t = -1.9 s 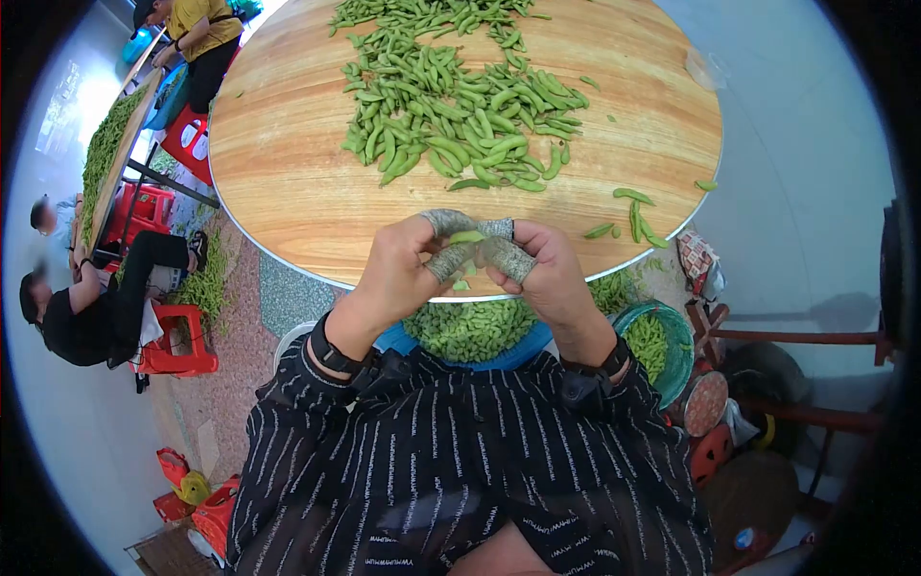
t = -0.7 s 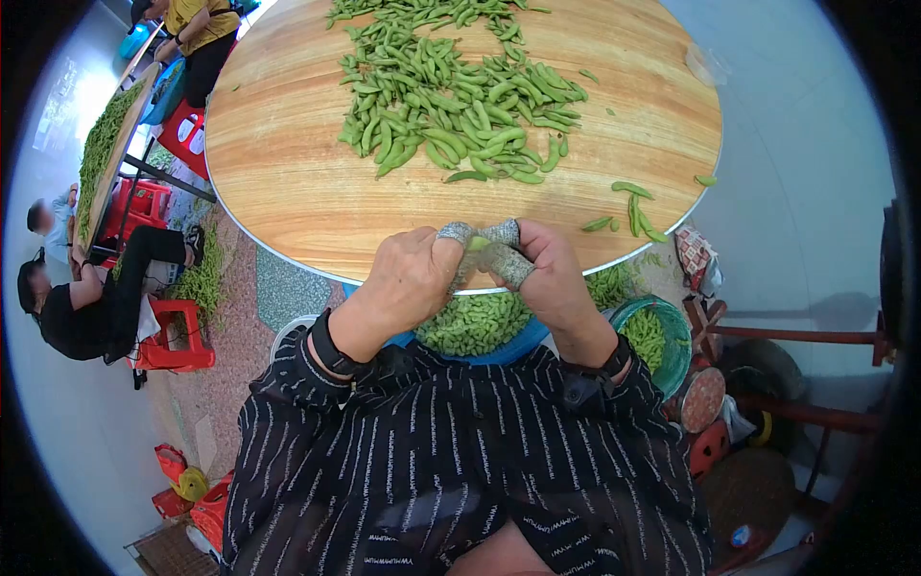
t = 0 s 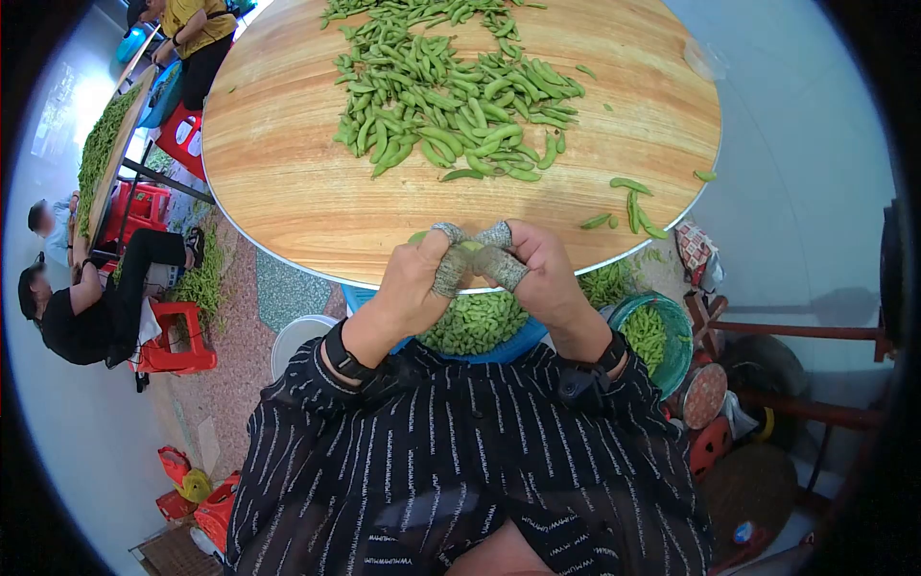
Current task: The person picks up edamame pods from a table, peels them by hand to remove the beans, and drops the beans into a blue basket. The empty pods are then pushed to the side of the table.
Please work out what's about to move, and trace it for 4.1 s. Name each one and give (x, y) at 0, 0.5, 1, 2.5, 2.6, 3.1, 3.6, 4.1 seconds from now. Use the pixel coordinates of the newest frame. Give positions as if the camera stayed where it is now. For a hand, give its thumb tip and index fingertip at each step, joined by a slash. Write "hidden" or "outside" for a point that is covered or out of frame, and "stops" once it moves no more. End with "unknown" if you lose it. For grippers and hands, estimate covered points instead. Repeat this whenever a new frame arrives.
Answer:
green edamame pod: (471, 246) (475, 255) (465, 266) hidden hidden hidden hidden hidden
left hand: (471, 265)/(467, 247) (467, 250)/(464, 255) (465, 253)/(462, 257) (442, 137)/(430, 131) (426, 144)/(420, 137) (410, 148)/(409, 145) (400, 156)/(399, 148) (396, 179)/(397, 167)
right hand: (481, 265)/(471, 251) (492, 268)/(485, 256) (476, 275)/(481, 265) (561, 252)/(555, 217) (522, 315)/(508, 294) (502, 458)/(500, 439) (449, 205)/(447, 199) (471, 252)/(453, 233)

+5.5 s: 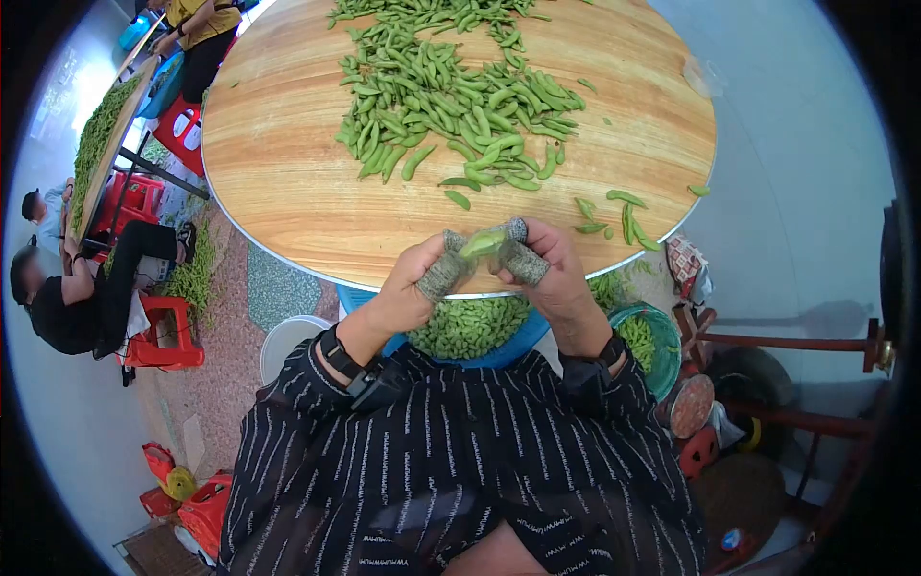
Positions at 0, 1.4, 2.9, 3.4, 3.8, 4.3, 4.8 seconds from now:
long green edamame pod: hidden hidden (476, 221) (472, 247) (487, 236) (496, 225) (497, 225)
left hand: (471, 269)/(471, 259) (462, 221)/(473, 257) (458, 248)/(477, 244) (451, 265)/(466, 262) (471, 259)/(468, 232) (473, 218)/(491, 241) (471, 278)/(465, 250)
right hand: (503, 250)/(492, 243) (487, 254)/(482, 244) (503, 229)/(483, 212) (496, 248)/(484, 248) (505, 241)/(498, 237) (519, 232)/(508, 225) (514, 235)/(503, 219)

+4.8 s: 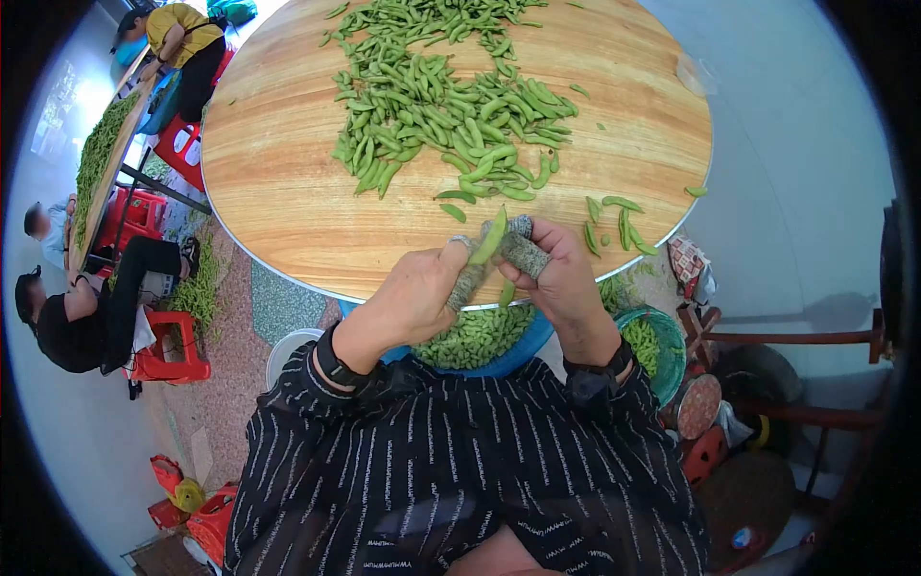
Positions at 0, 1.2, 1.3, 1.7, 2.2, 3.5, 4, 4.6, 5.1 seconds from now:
long green edamame pod: (491, 238) (483, 237) (476, 232) (483, 243) (472, 250) (473, 256) (465, 252) (458, 250) (457, 255)
left hand: (467, 290)/(460, 263) (474, 247)/(472, 251) (472, 249)/(469, 240) (470, 276)/(462, 253) (472, 256)/(470, 255) (468, 259)/(476, 248) (457, 247)/(467, 235) (451, 245)/(458, 231) (448, 242)/(452, 228)
right hand: (507, 248)/(496, 233) (489, 269)/(481, 257) (482, 270)/(476, 260) (504, 253)/(492, 241) (491, 266)/(481, 252) (494, 255)/(481, 238) (487, 247)/(477, 241) (478, 253)/(466, 231) (483, 252)/(469, 230)

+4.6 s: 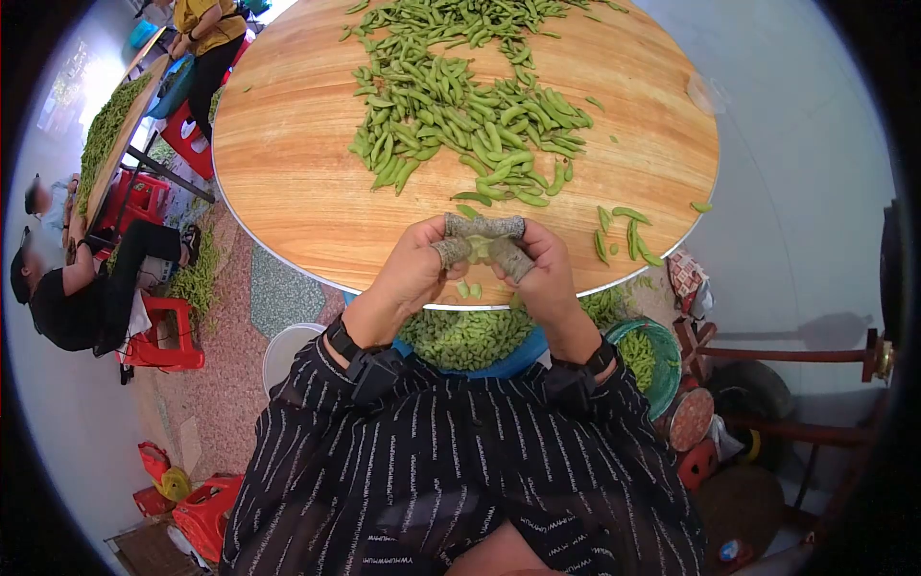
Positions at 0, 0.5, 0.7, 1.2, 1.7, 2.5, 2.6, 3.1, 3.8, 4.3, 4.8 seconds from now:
long green edamame pod: (479, 249) (479, 254) (481, 253) (485, 250) (485, 252) (497, 242) (498, 236) (486, 245) (578, 195) stops
curved green edamame pod: (518, 292) (518, 292) (518, 292) (518, 292) (518, 292) (518, 292) (518, 292) (518, 292) (518, 292) (519, 284) (606, 255)
left hand: (470, 244)/(477, 231) (467, 241)/(471, 228) (474, 248)/(478, 231) (471, 253)/(476, 235) (477, 264)/(484, 243) (487, 266)/(493, 251) (484, 256)/(485, 240) (473, 245)/(476, 234) (439, 260)/(447, 247) (490, 294)/(499, 276) (467, 287)/(465, 273)
right hand: (495, 254)/(485, 231) (502, 253)/(490, 230) (481, 265)/(467, 247) (498, 252)/(488, 234) (518, 247)/(494, 233) (508, 249)/(495, 229) (504, 252)/(495, 228) (486, 265)/(480, 240) (586, 235)/(592, 210) (519, 272)/(521, 246) (468, 215)/(465, 204)

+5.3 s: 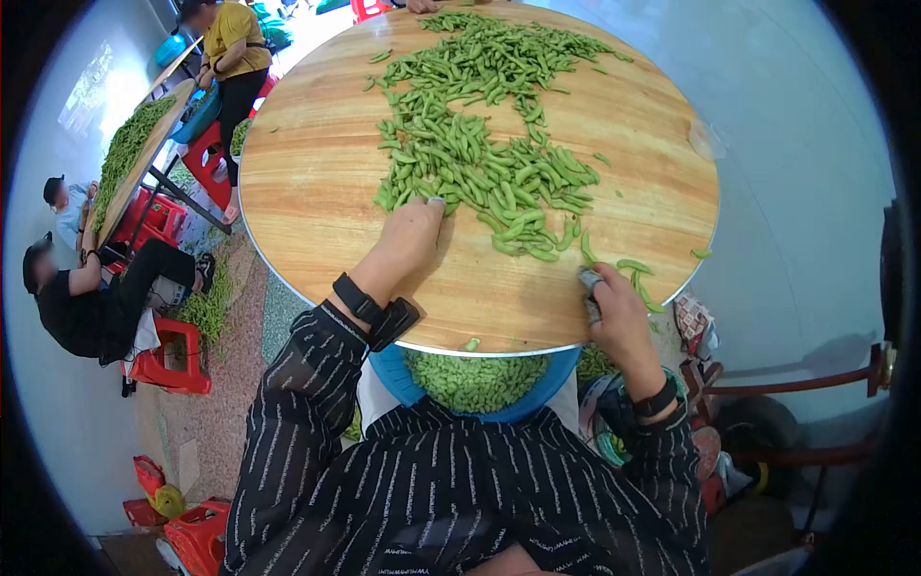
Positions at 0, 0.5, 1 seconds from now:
left hand: (434, 224)/(433, 214) (421, 229)/(419, 220) (496, 302)/(503, 285)
right hand: (595, 304)/(588, 283) (523, 320)/(527, 284) (522, 301)/(512, 284)

